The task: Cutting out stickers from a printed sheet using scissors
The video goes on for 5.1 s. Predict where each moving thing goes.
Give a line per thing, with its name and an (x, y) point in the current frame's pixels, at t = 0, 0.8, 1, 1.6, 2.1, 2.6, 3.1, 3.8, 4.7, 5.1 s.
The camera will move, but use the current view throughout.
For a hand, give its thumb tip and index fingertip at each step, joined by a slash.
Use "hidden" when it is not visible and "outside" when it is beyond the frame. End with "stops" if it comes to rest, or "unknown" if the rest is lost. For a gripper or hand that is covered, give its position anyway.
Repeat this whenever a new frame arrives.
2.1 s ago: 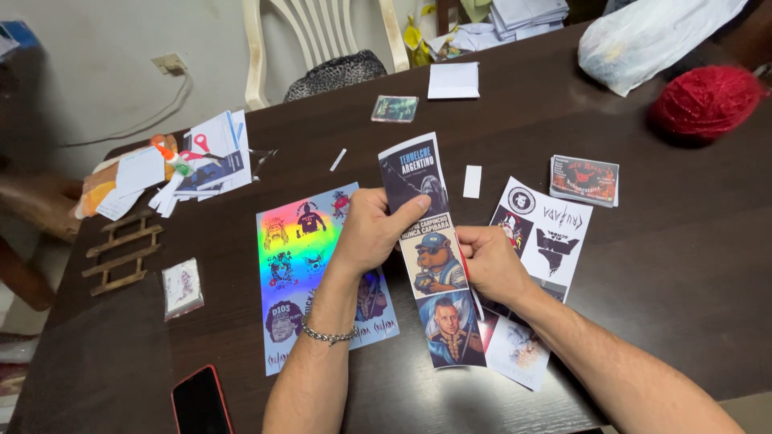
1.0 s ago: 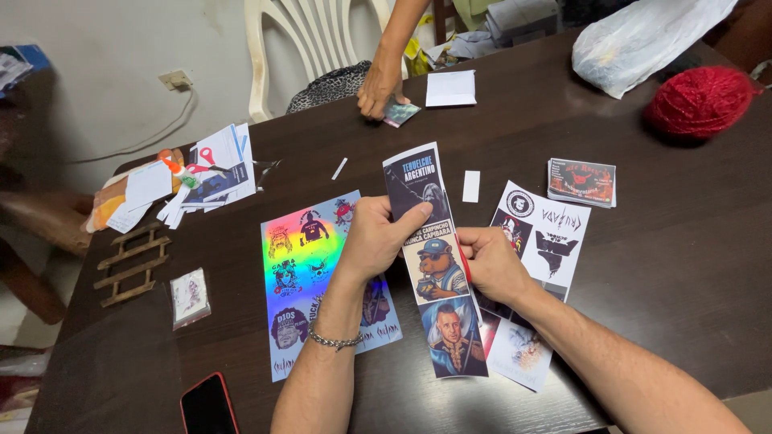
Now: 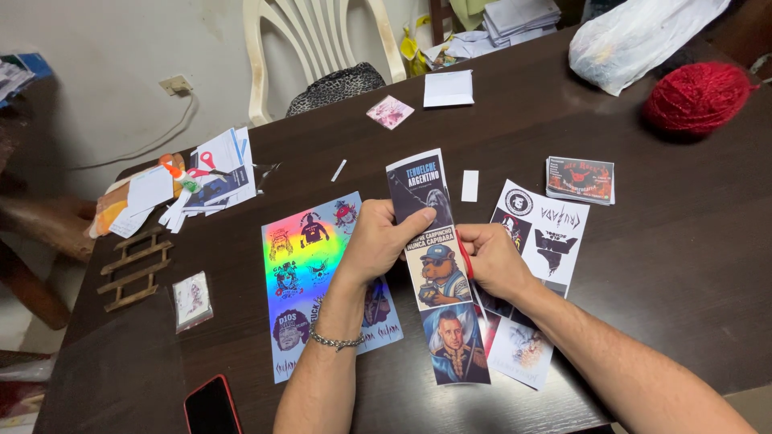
printed strip of three stickers: (438, 269) (437, 285) (439, 288) (439, 289) (438, 288) (436, 286) (438, 295) (437, 292) (438, 304) (438, 308)

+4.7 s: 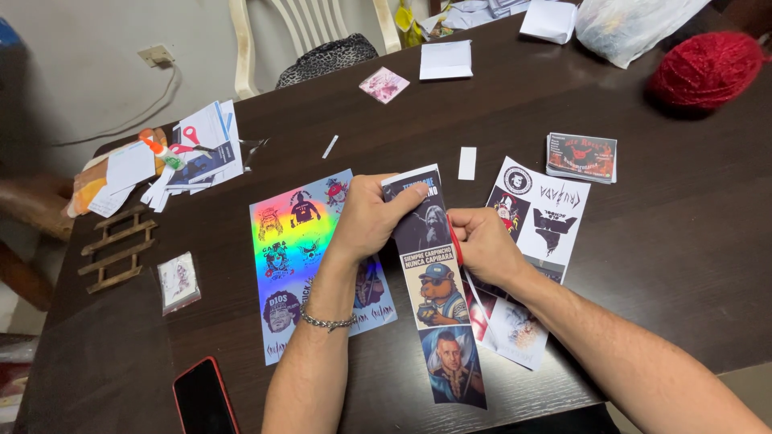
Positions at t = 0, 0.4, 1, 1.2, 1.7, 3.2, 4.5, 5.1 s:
printed strip of three stickers: (434, 286) (434, 291) (427, 271) (430, 264) (421, 263) (427, 264) (361, 251) (300, 282)
red-handled scissors: (454, 236) (452, 234) (471, 196) (458, 204) (455, 207) (456, 213) (475, 200) (445, 224)
long thin white paper offcut: hidden hidden hidden (475, 307) (479, 362) stops
left hand: (423, 190)/(418, 208) (426, 193)/(420, 212) (414, 188)/(410, 203) (414, 178)/(413, 180) (408, 249)/(408, 258) (414, 255)/(409, 267) (364, 251)/(374, 238) (382, 236)/(399, 248)
right hand: (420, 250)/(427, 245) (417, 248)/(425, 244) (438, 206)/(437, 197) (429, 228)/(435, 207) (427, 223)/(438, 200) (427, 227)/(438, 204) (438, 208)/(447, 192) (419, 251)/(420, 224)

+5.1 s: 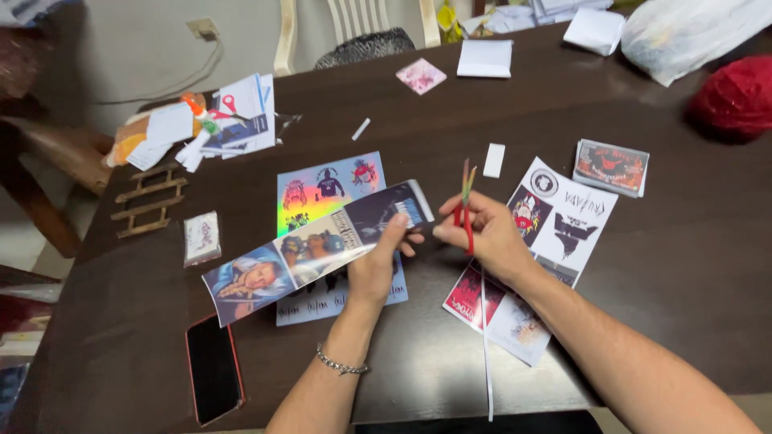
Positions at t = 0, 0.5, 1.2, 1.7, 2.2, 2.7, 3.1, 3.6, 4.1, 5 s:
printed strip of three stickers: (320, 247) (324, 228) (318, 230) (318, 229) (315, 231) (315, 232) (320, 229) (339, 200) (344, 201) (346, 201)
red-handled scissors: (466, 211) (446, 237) (446, 236) (446, 237) (444, 237) (443, 238) (447, 234) (461, 220) stops
left hand: (404, 214)/(418, 229) (422, 190)/(432, 204) (418, 198)/(430, 205) (419, 200)/(429, 207) (418, 196)/(432, 203) (418, 204)/(428, 209) (408, 201)/(406, 194) (380, 182)/(382, 203) (388, 188)/(389, 212) (388, 191)/(388, 211)
right hand: (437, 234)/(441, 209) (425, 257)/(427, 245) (430, 258)/(431, 250) (427, 258)/(427, 248) (425, 260)/(425, 251) (423, 258)/(423, 252) (425, 252)/(427, 249) (436, 234)/(439, 232) stops

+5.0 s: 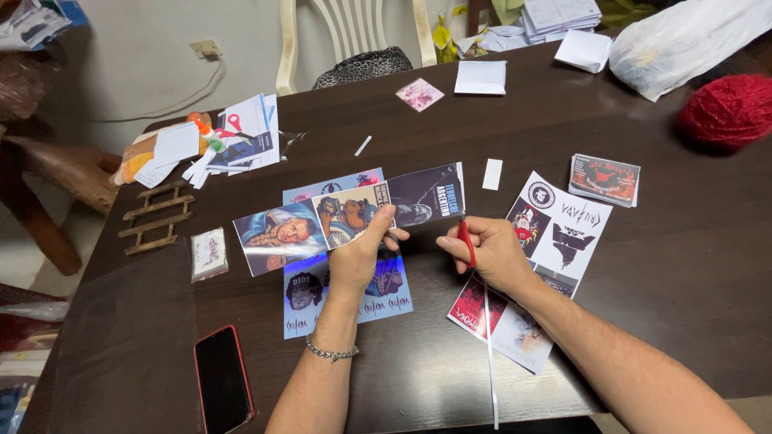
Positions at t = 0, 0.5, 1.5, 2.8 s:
printed strip of three stickers: (352, 216) (357, 218) (360, 218) (426, 252)
left hand: (393, 205)/(393, 224) (399, 211)/(400, 233) (402, 214)/(404, 235) (455, 280)/(441, 276)
right hand: (440, 242)/(444, 245) (444, 239)/(446, 238) (445, 236)/(447, 235) (446, 243)/(450, 217)

